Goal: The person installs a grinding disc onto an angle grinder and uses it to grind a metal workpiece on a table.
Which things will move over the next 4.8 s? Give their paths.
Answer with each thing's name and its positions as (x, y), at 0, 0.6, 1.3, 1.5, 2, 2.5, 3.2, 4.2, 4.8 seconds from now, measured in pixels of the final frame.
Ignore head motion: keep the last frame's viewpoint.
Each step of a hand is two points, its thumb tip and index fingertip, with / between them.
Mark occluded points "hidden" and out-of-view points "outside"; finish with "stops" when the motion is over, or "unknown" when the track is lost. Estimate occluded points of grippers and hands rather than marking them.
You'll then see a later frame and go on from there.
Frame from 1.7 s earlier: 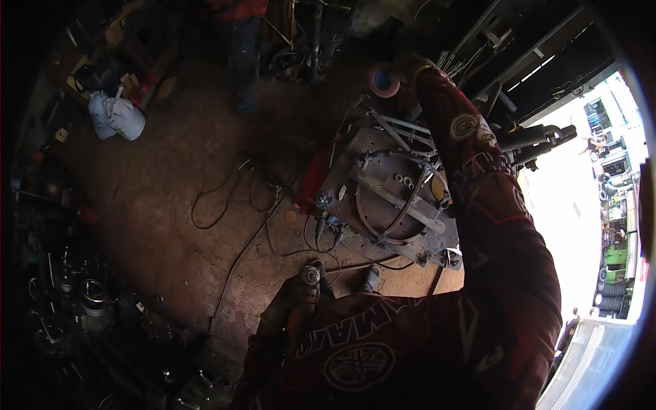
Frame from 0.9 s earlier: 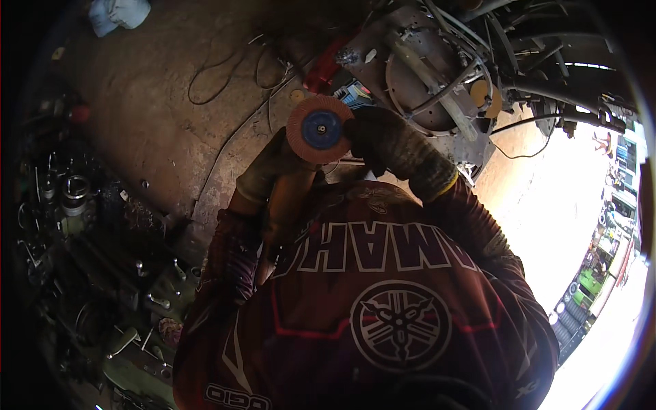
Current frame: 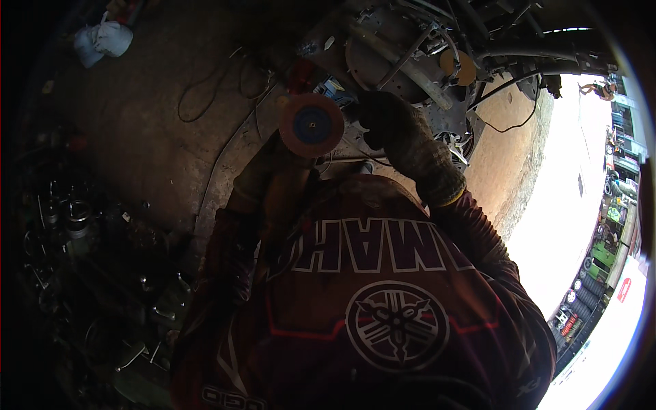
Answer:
red flap disc with blue center: (312, 125) (313, 122) (314, 125) (314, 125) (314, 124) (316, 123) (329, 122) (316, 128) (320, 130)
left hand: (309, 158)/(311, 112) (335, 130)/(324, 90) (351, 140)/(334, 96) (353, 140)/(336, 96) (353, 138)/(337, 97) (353, 136)/(339, 99) (353, 131)/(345, 103) (356, 139)/(348, 101) (327, 158)/(334, 121)

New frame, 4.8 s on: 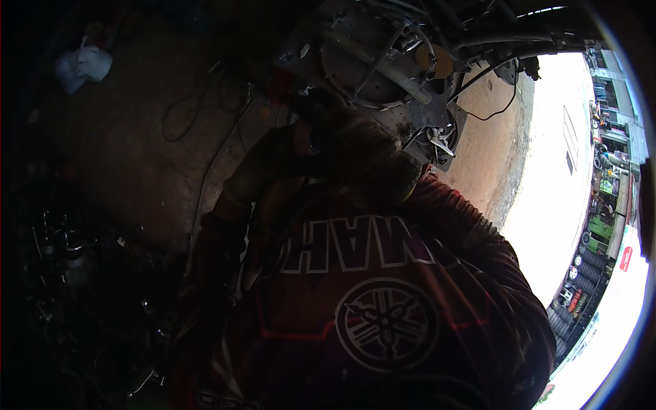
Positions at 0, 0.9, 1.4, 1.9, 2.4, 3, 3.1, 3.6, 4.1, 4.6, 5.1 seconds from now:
orange angle grinder: (277, 197) (264, 197) (261, 199) (244, 149) (316, 114) (271, 162) (303, 158) (318, 140) (272, 125) (323, 155) (381, 155)
red flap disc with blue center: (303, 137) (274, 113) (269, 115) (245, 71) (357, 52) (28, 215) (62, 177) (182, 53) (170, 60) (299, 82) (390, 100)
grinder lock nut: hidden hidden hidden (244, 72) (357, 51) hidden hidden hidden hidden hidden hidden
left hand: (312, 164)/(316, 127) (271, 161)/(256, 127) (269, 161)/(254, 125) (237, 117)/(235, 86) (315, 182)/(279, 115) (322, 196)/(304, 140) (332, 208)/(318, 141) (380, 217)/(348, 133) (330, 203)/(302, 131) (329, 210)/(324, 168) (381, 205)/(374, 170)
right hand: (304, 150)/(306, 94) (251, 134)/(276, 93) (259, 117)/(273, 87) (246, 191)/(226, 147) (284, 136)/(297, 97) (365, 254)/(336, 203) (367, 263)/(340, 224) (344, 241)/(336, 184) (298, 211)/(295, 175) (335, 196)/(353, 124) (376, 154)/(374, 140)

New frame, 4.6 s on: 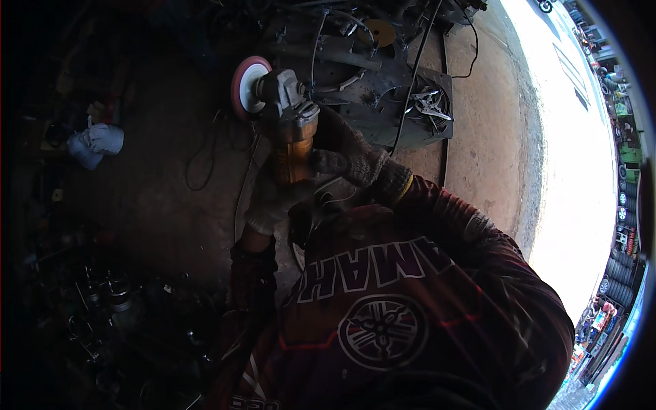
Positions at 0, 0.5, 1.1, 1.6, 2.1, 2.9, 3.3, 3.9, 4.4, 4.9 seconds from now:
orange angle grinder: (292, 138) (357, 129) (366, 126) (364, 122) (363, 122) (361, 129) (362, 128) (363, 124) stops
red flap disc with blue center: (250, 87) (344, 78) (350, 78) (348, 74) (348, 72) (348, 79) (349, 74) stops
left hand: (314, 187)/(305, 154) (371, 174)/(357, 145) (383, 172)/(353, 147) (379, 167)/(350, 143) (378, 165)/(350, 142) (378, 175)/(347, 149) (374, 172)/(349, 145) (375, 168)/(349, 143) (377, 170)/(350, 145) (374, 166)/(342, 146)
right hand: (307, 166)/(308, 104) (349, 127)/(348, 119) (358, 120)/(358, 110) (359, 112)/(357, 104) (358, 112)/(352, 107) (359, 120)/(354, 113) (363, 112)/(356, 106) (363, 110)/(356, 108) (362, 108)/(354, 108) (362, 104)/(353, 104)

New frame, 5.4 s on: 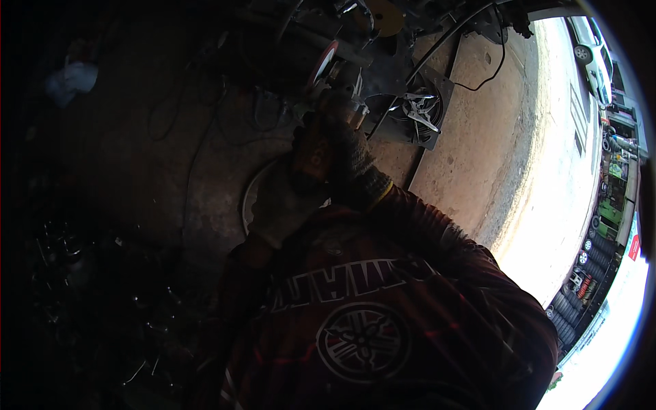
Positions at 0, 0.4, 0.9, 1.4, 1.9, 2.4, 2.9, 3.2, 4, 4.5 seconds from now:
red flap disc with blue center: (323, 64) (327, 56) (324, 58) (322, 56) (318, 65) (321, 56) (319, 55) (323, 53) (314, 75) (330, 69)
left hand: (332, 191)/(303, 152) (329, 182)/(302, 145) (324, 181)/(296, 142) (327, 183)/(296, 148) (327, 191)/(299, 153) (328, 183)/(300, 145) (320, 185)/(297, 157) (326, 180)/(295, 146) (320, 202)/(289, 160) (325, 191)/(299, 150)
right hand: (326, 118)/(321, 104) (330, 110)/(321, 97) (332, 106)/(323, 94) (324, 109)/(319, 97) (325, 120)/(315, 105) (326, 108)/(319, 95) (322, 109)/(315, 97) (324, 101)/(320, 91) (319, 136)/(304, 122) (342, 125)/(313, 115)

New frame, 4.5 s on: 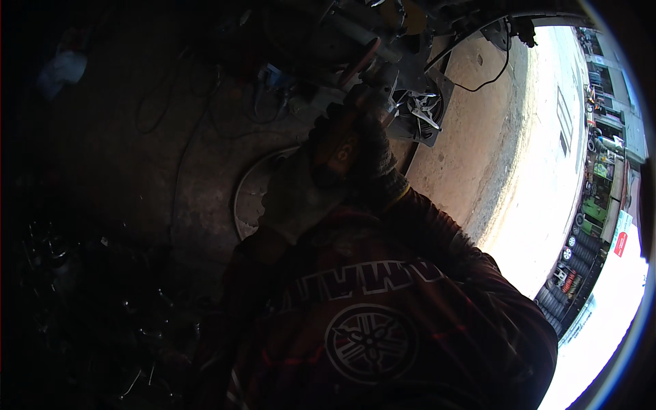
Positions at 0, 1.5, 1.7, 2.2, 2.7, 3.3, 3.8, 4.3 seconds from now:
orange angle grinder: (351, 129) (346, 111) (343, 111) (342, 115) (348, 104) (351, 103) (342, 120) (346, 106)
red flap disc with blue center: (360, 60) (350, 49) (347, 48) (345, 53) (351, 42) (354, 39) (342, 59) (351, 43)
left hand: (347, 185)/(321, 141) (343, 173)/(315, 135) (344, 175)/(313, 138) (341, 178)/(311, 142) (345, 173)/(314, 136) (349, 172)/(318, 133) (340, 183)/(310, 146) (345, 171)/(311, 134)
right hand: (370, 118)/(336, 106) (351, 98)/(335, 91) (350, 95)/(334, 90) (344, 106)/(333, 94) (350, 94)/(339, 83) (351, 91)/(342, 78) (341, 111)/(330, 101) (344, 96)/(338, 86)

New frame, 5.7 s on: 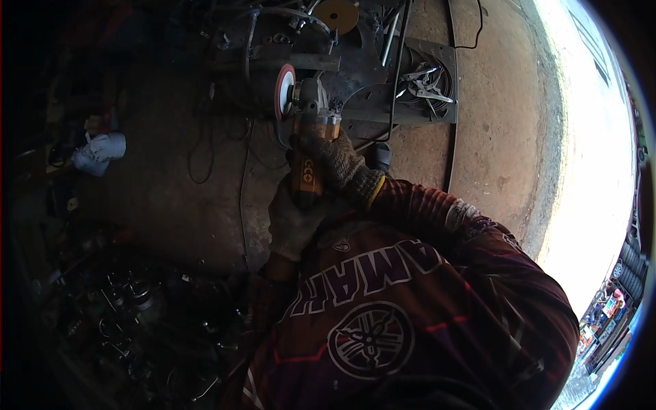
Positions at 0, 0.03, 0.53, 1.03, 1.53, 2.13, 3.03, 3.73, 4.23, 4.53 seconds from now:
orange angle grinder: (313, 138) (312, 139) (312, 131) (311, 128) (312, 121) (311, 135) (310, 128) (313, 141) (311, 131) (310, 130)
red flap disc with blue center: (285, 92) (285, 92) (289, 79) (288, 75) (287, 69) (285, 86) (288, 78) (291, 90) (289, 81) (290, 80)
left hand: (333, 193)/(300, 170) (333, 193)/(301, 170) (334, 187)/(300, 163) (335, 185)/(300, 161) (335, 179)/(305, 159) (334, 189)/(303, 166) (330, 184)/(302, 160) (332, 193)/(299, 169) (335, 189)/(303, 162) (332, 187)/(297, 163)
right hand: (301, 138)/(298, 125) (300, 139)/(299, 125) (302, 125)/(299, 114) (301, 120)/(299, 109) (300, 113)/(298, 101) (301, 130)/(300, 118) (298, 123)/(299, 111) (304, 138)/(302, 125) (301, 122)/(299, 115) (298, 122)/(302, 115)

